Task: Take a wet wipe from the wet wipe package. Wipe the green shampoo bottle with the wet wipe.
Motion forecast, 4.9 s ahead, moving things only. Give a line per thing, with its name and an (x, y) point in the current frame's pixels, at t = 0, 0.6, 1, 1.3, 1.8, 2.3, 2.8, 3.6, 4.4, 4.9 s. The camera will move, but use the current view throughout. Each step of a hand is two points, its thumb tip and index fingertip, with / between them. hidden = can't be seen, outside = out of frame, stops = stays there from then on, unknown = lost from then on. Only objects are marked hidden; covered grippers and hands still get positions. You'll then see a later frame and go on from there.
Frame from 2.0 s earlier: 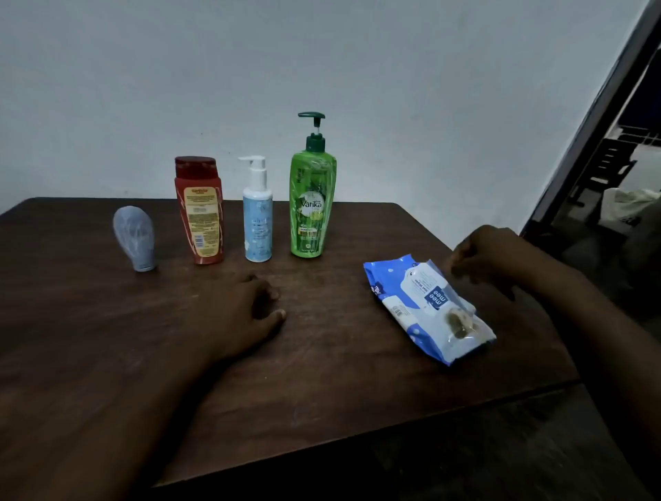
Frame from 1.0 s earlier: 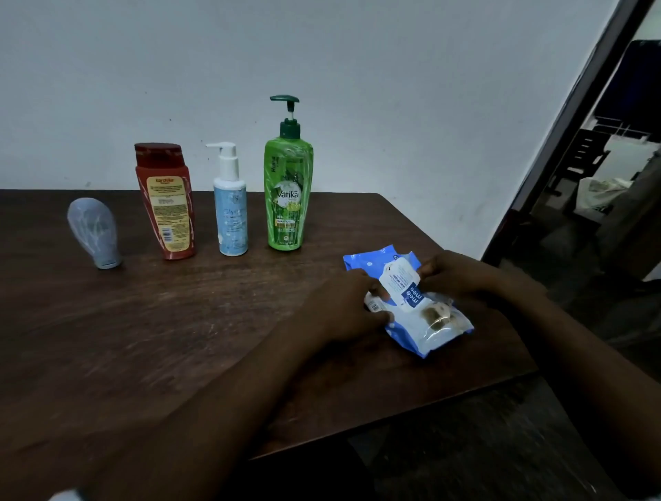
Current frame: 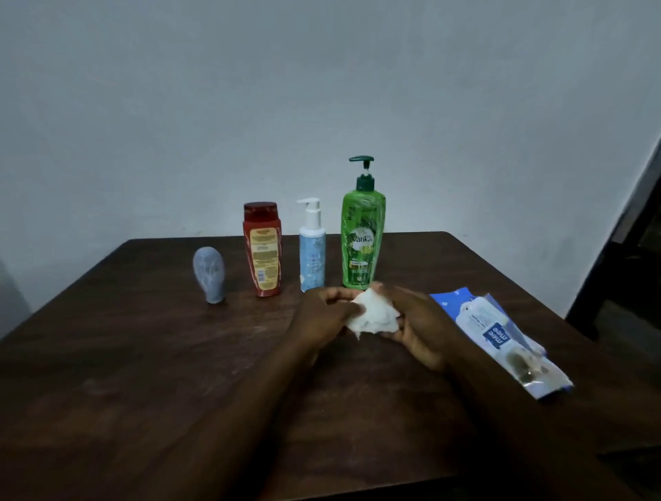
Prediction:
green pump shampoo bottle: (362, 234) (362, 237) (366, 238) (356, 241) (309, 300) (309, 310) (310, 307) (314, 308) (315, 301) (313, 311)
white wet wipe: (372, 313) (357, 306) (361, 304) (372, 289) (356, 227) (308, 251) (314, 286) (300, 256) (305, 340) (283, 251)
left hand: (361, 310)/(365, 299) (380, 189)/(350, 176) (384, 192)/(374, 190) (365, 186)/(356, 188) (306, 217)/(303, 232) (297, 224)/(313, 226) (279, 228)/(309, 222) (281, 233)/(332, 240) (281, 238)/(327, 238) (276, 233)/(323, 233)
right hand: (376, 290)/(366, 295) (362, 300)/(361, 292) (364, 296)/(364, 289) (379, 285)/(379, 271) (361, 231)/(353, 204) (312, 277)/(305, 248) (323, 306)/(311, 281) (307, 287)/(291, 253) (323, 372)/(290, 342) (293, 273)/(277, 239)

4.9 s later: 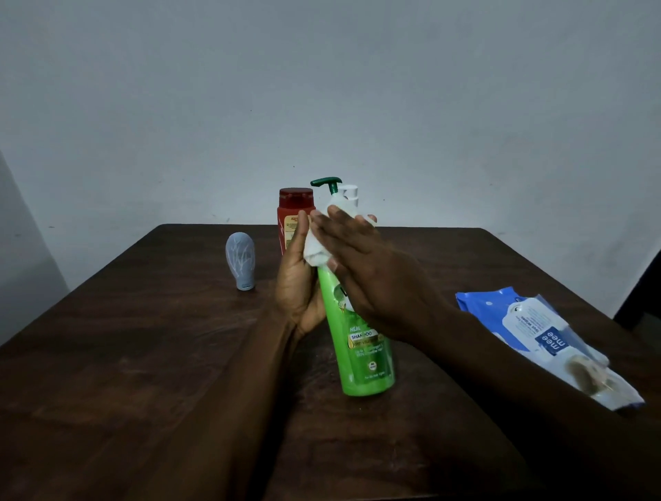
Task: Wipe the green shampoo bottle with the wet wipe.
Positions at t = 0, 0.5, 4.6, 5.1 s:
white wet wipe: (325, 236) (356, 275) (376, 335) (385, 361)
left hand: (318, 216)/(364, 220) (322, 231)/(359, 223) unknown
right hand: (336, 259)/(319, 222) (359, 295)/(364, 251) (388, 340)/(386, 327) (390, 360)/(382, 345)

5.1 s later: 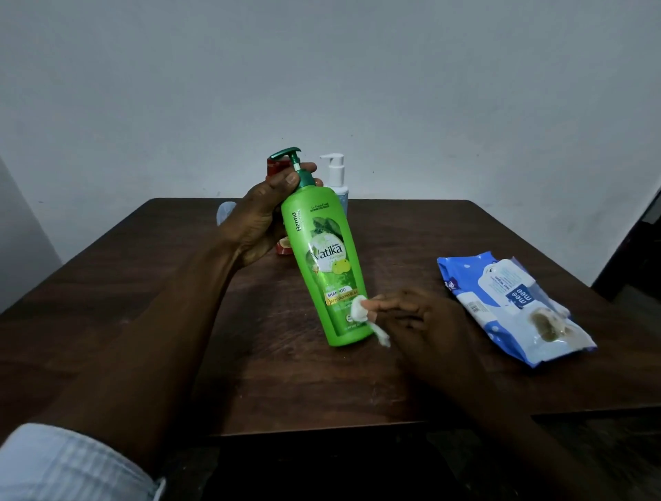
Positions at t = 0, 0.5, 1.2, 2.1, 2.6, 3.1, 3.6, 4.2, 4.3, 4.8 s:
green pump shampoo bottle: hidden (340, 257) (355, 264) (348, 263) (356, 273) (355, 260) (359, 252) (386, 254) (389, 254) (388, 259)
white wet wipe: (365, 314) (339, 319) (334, 191) (363, 182) (324, 209) (340, 223) (364, 321) (380, 189) (381, 187) (385, 235)
right hand: (369, 313)/(362, 300) (362, 313)/(342, 307) (354, 189)/(344, 175) (374, 193)/(360, 191) (330, 223)/(320, 196) (344, 251)/(330, 231) (374, 317)/(360, 309) (393, 182)/(391, 169) (396, 178)/(394, 167) (399, 246)/(392, 228)

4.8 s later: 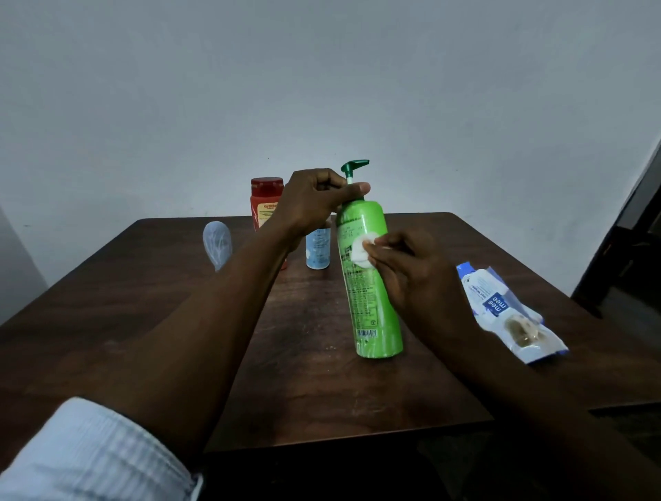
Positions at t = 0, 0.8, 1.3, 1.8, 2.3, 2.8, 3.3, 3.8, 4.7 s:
green pump shampoo bottle: (368, 273) (369, 272) (375, 268) (379, 267) (372, 266) (382, 265) (391, 270) (396, 276) (383, 262)
white wet wipe: (362, 250) (380, 348) (378, 293) (370, 209) (379, 317) (385, 321) (364, 215) (366, 219) (398, 347)
left hand: (367, 186)/(349, 198) (367, 189)/(348, 198) (370, 181)/(371, 191) (377, 180)/(379, 185) (372, 184)/(371, 192) (391, 185)/(387, 188) (381, 187)/(375, 197) (383, 191)/(376, 201) (378, 190)/(362, 200)
right hand: (376, 260)/(368, 243) (398, 356)/(379, 339) (391, 294)/(383, 284) (382, 210)/(376, 198) (393, 319)/(381, 308) (399, 313)/(387, 314) (374, 212)/(368, 206) (378, 217)/(372, 209) (416, 349)/(399, 344)

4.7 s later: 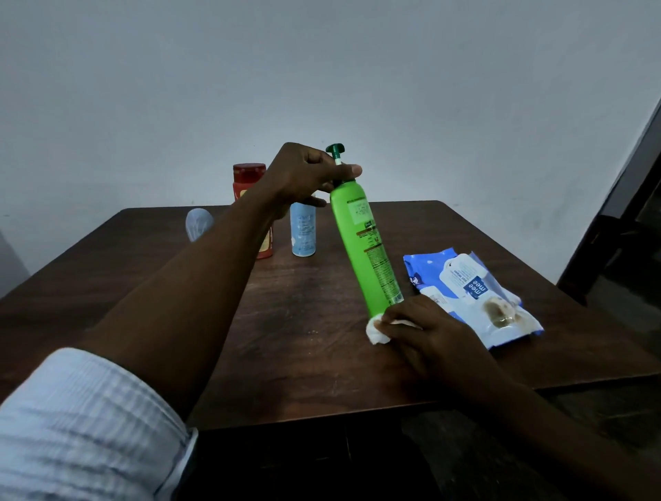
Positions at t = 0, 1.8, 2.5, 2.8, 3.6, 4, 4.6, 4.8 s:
green pump shampoo bottle: (365, 246) (341, 258) (334, 264) (328, 264) (310, 258) (314, 258) (314, 258) (319, 268)
white wet wipe: (378, 330) (390, 298) (389, 299) (382, 293) (340, 268) (364, 242) (361, 237) (343, 219)
left hand: (359, 174)/(343, 184) (297, 200)/(303, 206) (281, 217)/(291, 219) (262, 214)/(279, 221) (251, 256)/(261, 240) (262, 262)/(276, 245) (262, 261)/(275, 245) (261, 256)/(275, 245)
right hand: (395, 331)/(380, 327) (402, 301)/(398, 290) (397, 305)/(395, 291) (390, 299)/(393, 285) (373, 285)/(361, 264) (381, 251)/(376, 228) (379, 247)/(369, 227) (369, 222)/(358, 207)

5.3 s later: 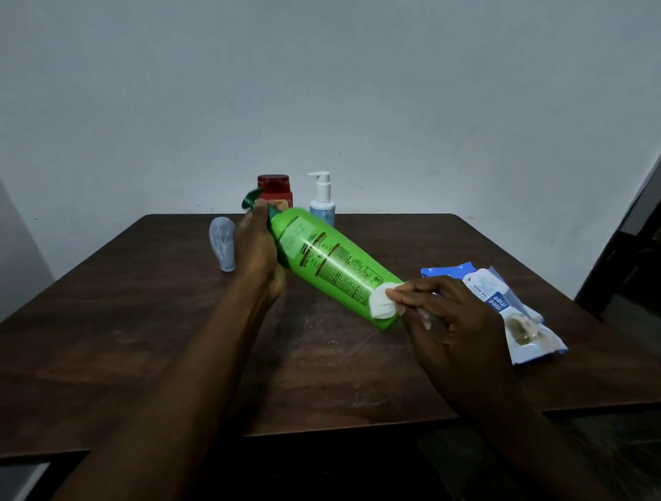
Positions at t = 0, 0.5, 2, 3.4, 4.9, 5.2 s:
green pump shampoo bottle: (330, 262) (348, 258) (357, 260) (345, 267) (337, 265) (336, 266)
white wet wipe: (383, 302) (351, 265) (382, 230) (370, 209) (359, 189) (349, 182)
left hand: (264, 204)/(282, 208) (341, 169)/(358, 174) (363, 180)/(377, 184) (349, 178)/(351, 191) (333, 168)/(339, 184) (338, 169)/(346, 177)
right hand: (406, 305)/(395, 287) (367, 270)/(363, 256) (391, 210)/(386, 204) (379, 205)/(376, 188) (376, 178)/(349, 179) (346, 204)/(346, 180)

